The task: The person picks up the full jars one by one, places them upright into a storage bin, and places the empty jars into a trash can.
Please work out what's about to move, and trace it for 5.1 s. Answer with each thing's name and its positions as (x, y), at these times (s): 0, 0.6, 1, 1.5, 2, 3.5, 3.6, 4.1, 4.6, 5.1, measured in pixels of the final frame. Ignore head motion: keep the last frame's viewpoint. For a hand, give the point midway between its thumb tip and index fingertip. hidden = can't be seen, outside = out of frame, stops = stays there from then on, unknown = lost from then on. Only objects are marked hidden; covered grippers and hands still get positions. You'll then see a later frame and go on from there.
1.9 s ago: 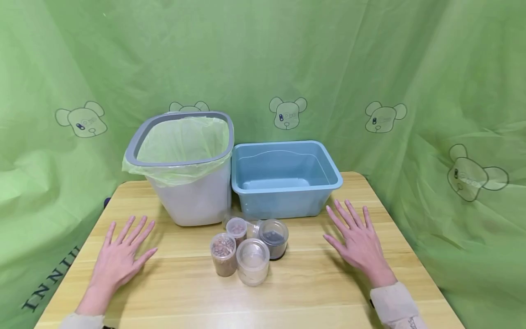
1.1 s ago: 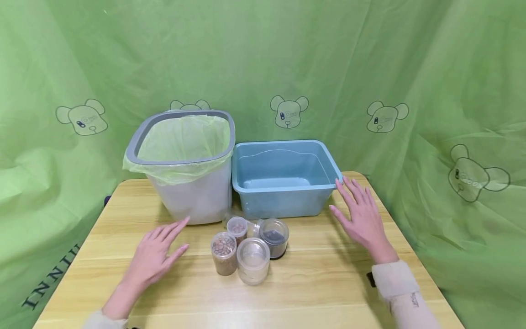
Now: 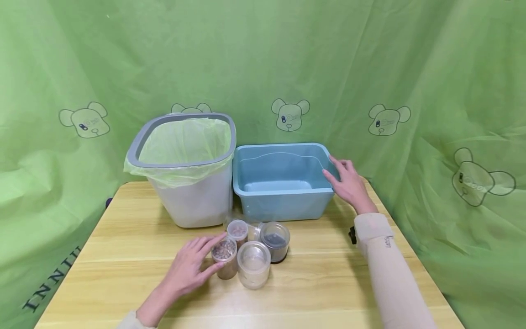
larger clear jar of brown food: (225, 258) (225, 257) (225, 258) (221, 251) (214, 231) (267, 167) (267, 166) (266, 168) stops
left hand: (239, 247) (239, 248) (238, 247) (233, 241) (227, 223) (280, 154) (280, 153) (278, 155) (278, 159) (279, 163)

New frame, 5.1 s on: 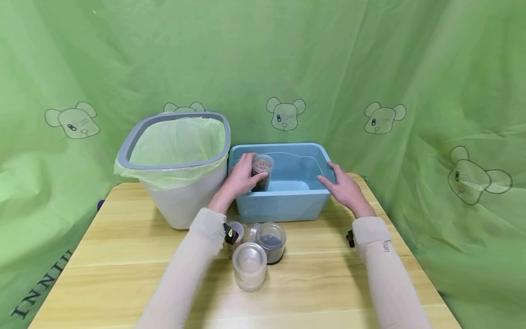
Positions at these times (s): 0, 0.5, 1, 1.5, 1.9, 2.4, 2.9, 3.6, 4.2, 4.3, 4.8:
larger clear jar of brown food: (262, 172) (262, 173) (262, 177) (262, 181) (262, 183) (260, 184) stops
left hand: (275, 163) (276, 165) (278, 175) (278, 179) (276, 181) (273, 182) (271, 182) (280, 174) (266, 208) (261, 214) (251, 231)

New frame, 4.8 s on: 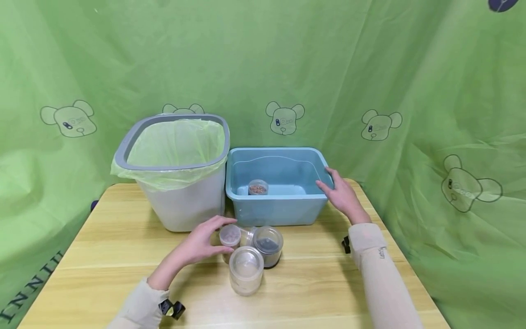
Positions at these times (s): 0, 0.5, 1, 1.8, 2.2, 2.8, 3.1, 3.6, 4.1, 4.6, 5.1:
slim clear jar of brown food: (230, 241) (230, 241) (231, 242) (237, 215) (256, 192) (270, 169) (271, 164) (266, 162) (261, 170) (260, 175) (260, 178)
left hand: (248, 234) (249, 235) (249, 236) (255, 205) (273, 182) (289, 157) (288, 152) (282, 150) (278, 161) (277, 170) (276, 176)

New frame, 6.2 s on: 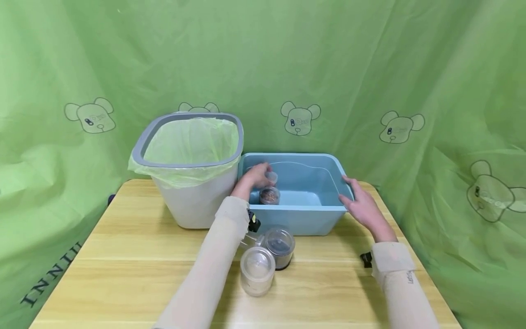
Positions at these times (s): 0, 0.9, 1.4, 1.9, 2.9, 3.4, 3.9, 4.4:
left hand: (285, 176) (283, 176) (284, 174) (291, 168) (277, 203) (266, 213) (236, 185) (171, 166)
right hand: (353, 184) (353, 184) (353, 184) (354, 184) (354, 184) (355, 182) (333, 183) (271, 242)

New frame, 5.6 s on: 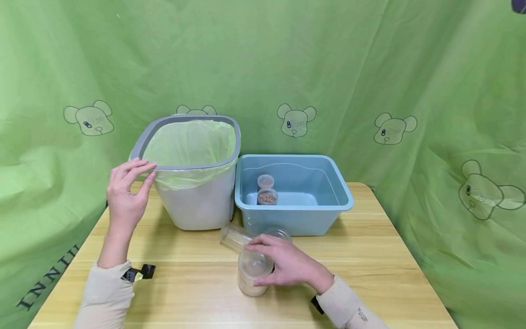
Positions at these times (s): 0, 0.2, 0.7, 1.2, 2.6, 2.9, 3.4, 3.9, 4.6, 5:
wide empty clear jar: (255, 271) (254, 269) (256, 236) (265, 189) (217, 141) (212, 145) (212, 150) (215, 154) hidden hidden
right hand: (262, 263) (262, 257) (276, 221) (300, 174) (242, 132) (232, 137) (225, 144) (227, 144) (229, 146) (242, 153)

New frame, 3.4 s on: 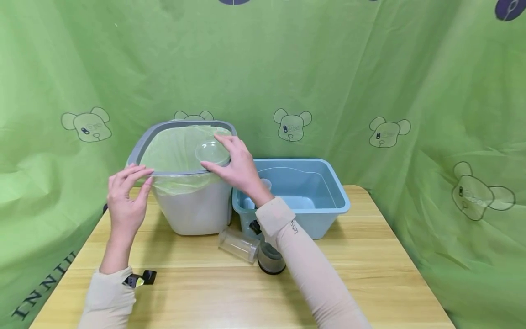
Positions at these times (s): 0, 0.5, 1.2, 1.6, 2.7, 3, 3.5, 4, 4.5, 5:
empty clear jar with black lid: (271, 257) (271, 257) (271, 257) (271, 257) (271, 257) (271, 257) (274, 253) (274, 248) (275, 237) (284, 195)
right hand: (222, 148) (224, 149) (226, 150) (239, 157) (283, 233) (285, 237) (285, 244) (286, 240) (291, 227) (307, 189)

